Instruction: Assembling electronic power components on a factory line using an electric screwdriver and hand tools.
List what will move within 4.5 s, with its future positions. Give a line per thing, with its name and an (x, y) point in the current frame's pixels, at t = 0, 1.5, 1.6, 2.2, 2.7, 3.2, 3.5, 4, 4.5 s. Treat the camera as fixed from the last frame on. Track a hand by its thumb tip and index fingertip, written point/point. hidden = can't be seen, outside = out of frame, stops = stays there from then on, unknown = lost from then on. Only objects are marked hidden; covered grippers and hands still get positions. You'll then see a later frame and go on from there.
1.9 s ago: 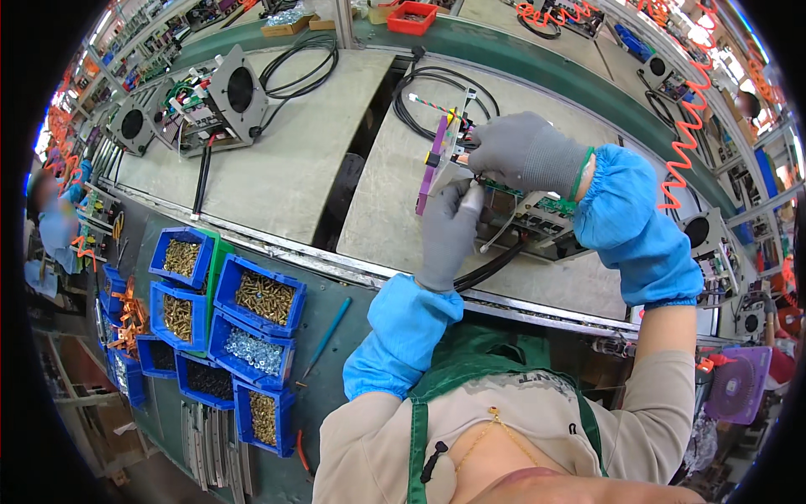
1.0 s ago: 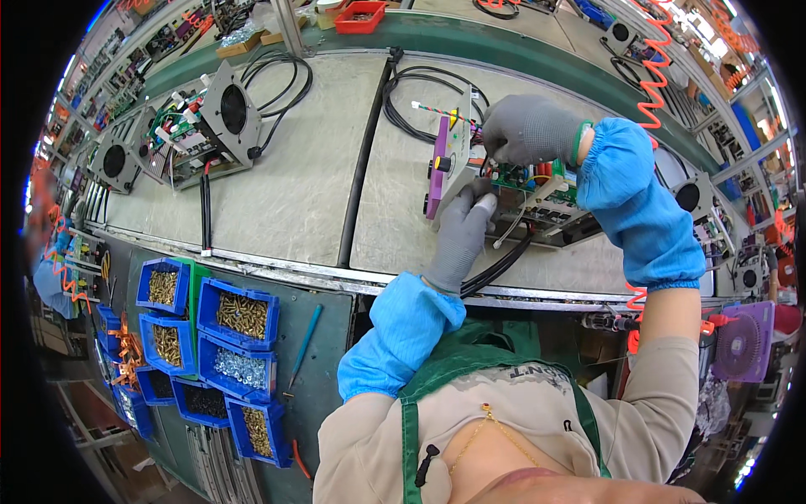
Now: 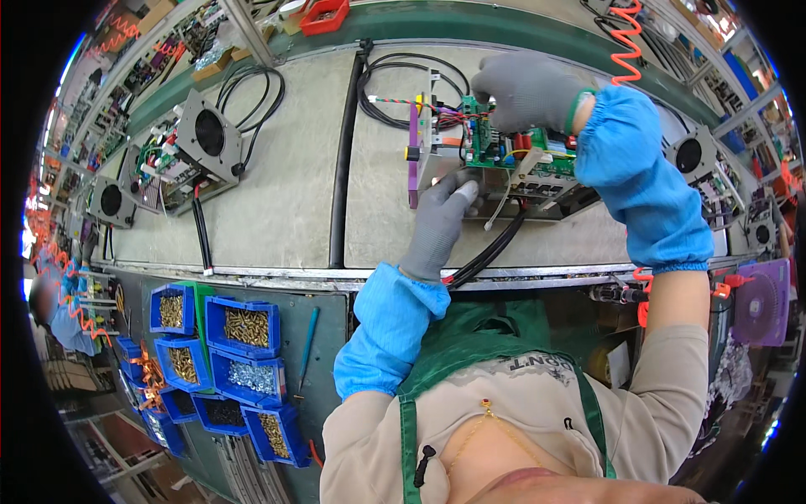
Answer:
black sleeved cable with white connector: (489, 253) (489, 253) (489, 253) (489, 253) (489, 253) (489, 253) (489, 253) (500, 249) (510, 277)
yellow ground wire with ring terminal: (519, 151) (519, 151) (519, 151) (519, 151) (519, 151) (519, 151) (519, 151) (528, 142) (521, 134)
left hand: (470, 189)/(478, 179) (462, 187)/(471, 178) (464, 186)/(473, 169) (468, 188)/(475, 168) (468, 192)/(472, 171) (469, 189)/(473, 172) (469, 145)/(475, 162) (466, 262)/(457, 244) (482, 295)/(475, 273)
right hand: (510, 111)/(497, 102) (483, 142)/(483, 139) (487, 144)/(488, 143) (490, 153)/(483, 146) (479, 159)/(480, 153) (484, 245)/(454, 218) (530, 233)/(522, 209) (555, 135)/(549, 125) (482, 190)/(459, 174)

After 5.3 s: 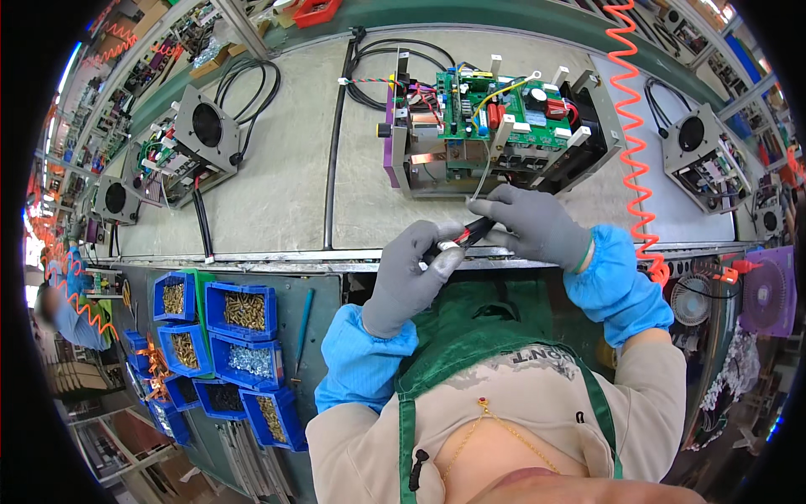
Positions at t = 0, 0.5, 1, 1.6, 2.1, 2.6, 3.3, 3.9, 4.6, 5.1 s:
black sleeved cable with white connector: (479, 228) (500, 156) (501, 168) (504, 141) (487, 135) (493, 142) (507, 146) (497, 149) stops
left hand: (453, 252)/(454, 227) (482, 166)/(481, 140) (469, 157)/(490, 157) (484, 139)/(481, 123) (470, 148)/(478, 160) (471, 140)/(481, 159) (482, 145)/(491, 156) stops
right hand: (489, 239)/(472, 210) (503, 173)/(492, 148) (502, 156)/(495, 146) (501, 110)/(497, 95) (489, 111)/(479, 99) (493, 110)/(474, 97) (506, 110)/(486, 99) (495, 103)/(482, 92) (498, 106)/(483, 97) (489, 102)/(480, 95)

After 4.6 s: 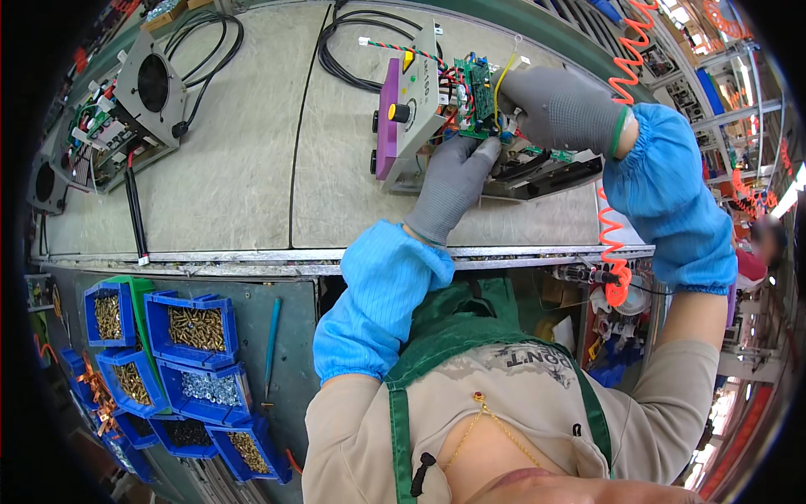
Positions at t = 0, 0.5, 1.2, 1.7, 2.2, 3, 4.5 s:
left hand: (491, 141)/(495, 155) (492, 144)/(494, 156) (515, 139)/(509, 138) (519, 144)/(508, 139) (514, 145)/(505, 139) (517, 145)/(502, 133) (514, 139)/(502, 127)
right hand: (527, 112)/(509, 99) (513, 105)/(503, 95) (529, 109)/(518, 102) (535, 111)/(522, 102) (532, 118)/(522, 106) (526, 122)/(537, 119) (530, 113)/(536, 109)

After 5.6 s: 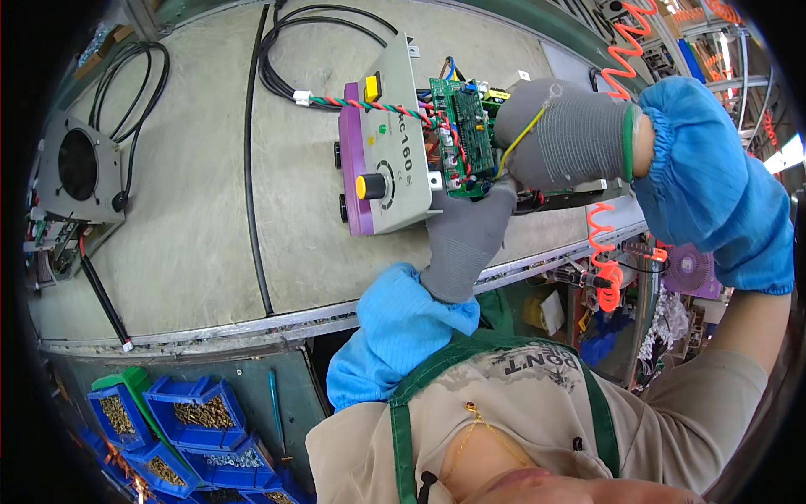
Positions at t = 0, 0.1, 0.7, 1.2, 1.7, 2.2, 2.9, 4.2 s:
thin jumper wire with white plugs: hidden hidden hidden hidden hidden hidden (445, 198) (426, 69)
left hand: (505, 184)/(483, 162) (506, 186)/(484, 164) (502, 213)/(482, 189) (399, 278)/(392, 261) (412, 306)/(403, 289) (421, 326)/(413, 307) (417, 232)/(404, 215) (421, 60)/(420, 29)
right hand: (519, 167)/(515, 151) (523, 167)/(518, 158) (537, 151)/(531, 144) unknown

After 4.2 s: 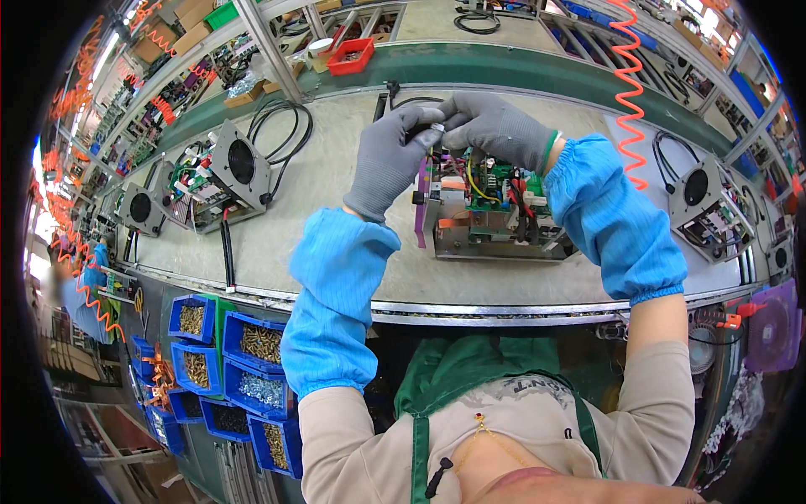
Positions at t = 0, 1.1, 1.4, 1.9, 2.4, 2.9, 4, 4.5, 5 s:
thin jumper wire with white plugs: (437, 136) (462, 185) (466, 180) (479, 189) (480, 191) (479, 191) (479, 194) (466, 189) (466, 189)
left hand: (435, 132)/(436, 115) (482, 225)/(483, 215) (488, 216)/(489, 202) (491, 213)/(489, 187) (496, 216)/(492, 190) (496, 217)/(493, 191) (493, 222)/(490, 189) (367, 169)/(359, 154) (389, 257)/(394, 247)
right hand: (450, 141)/(438, 128) (478, 160)/(469, 157) (482, 161)/(464, 146) (483, 149)/(465, 134) (486, 154)/(470, 139) (485, 155)/(465, 137) (482, 162)/(471, 144) (480, 146)/(474, 130) (617, 336)/(629, 318)

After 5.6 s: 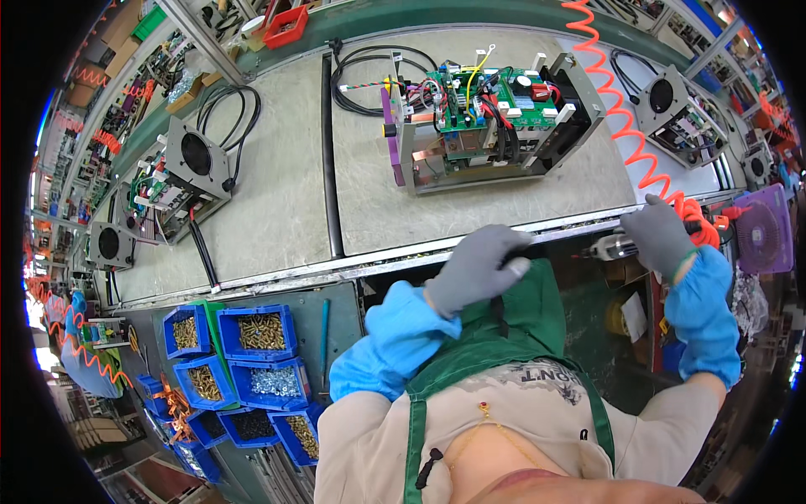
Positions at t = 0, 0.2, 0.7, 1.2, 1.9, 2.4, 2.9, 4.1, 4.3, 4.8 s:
silver power screwdriver: (617, 247) (570, 274) (525, 290) (562, 306) (517, 289) (515, 301) (514, 299) (501, 292) (508, 297) (510, 301)
brass screws: hidden hidden hidden hidden hidden hidden hidden (408, 243) (412, 244) (415, 259)
left hand: (523, 265)/(525, 239) (551, 292)/(555, 254) (505, 325)/(500, 296) (535, 295)/(535, 289) (273, 323)/(266, 309) (272, 321)/(268, 312) (272, 317)/(264, 314) (409, 255)/(412, 239) (398, 247)/(407, 236) (404, 246)/(414, 241)
right hand: (641, 250)/(632, 233) (598, 291)/(594, 260) (563, 310)/(548, 270) (569, 337)/(532, 300) (537, 313)/(511, 293) (542, 328)/(499, 280) (543, 333)/(498, 271) (525, 333)/(493, 264) (529, 337)/(500, 271) (535, 339)/(495, 276)

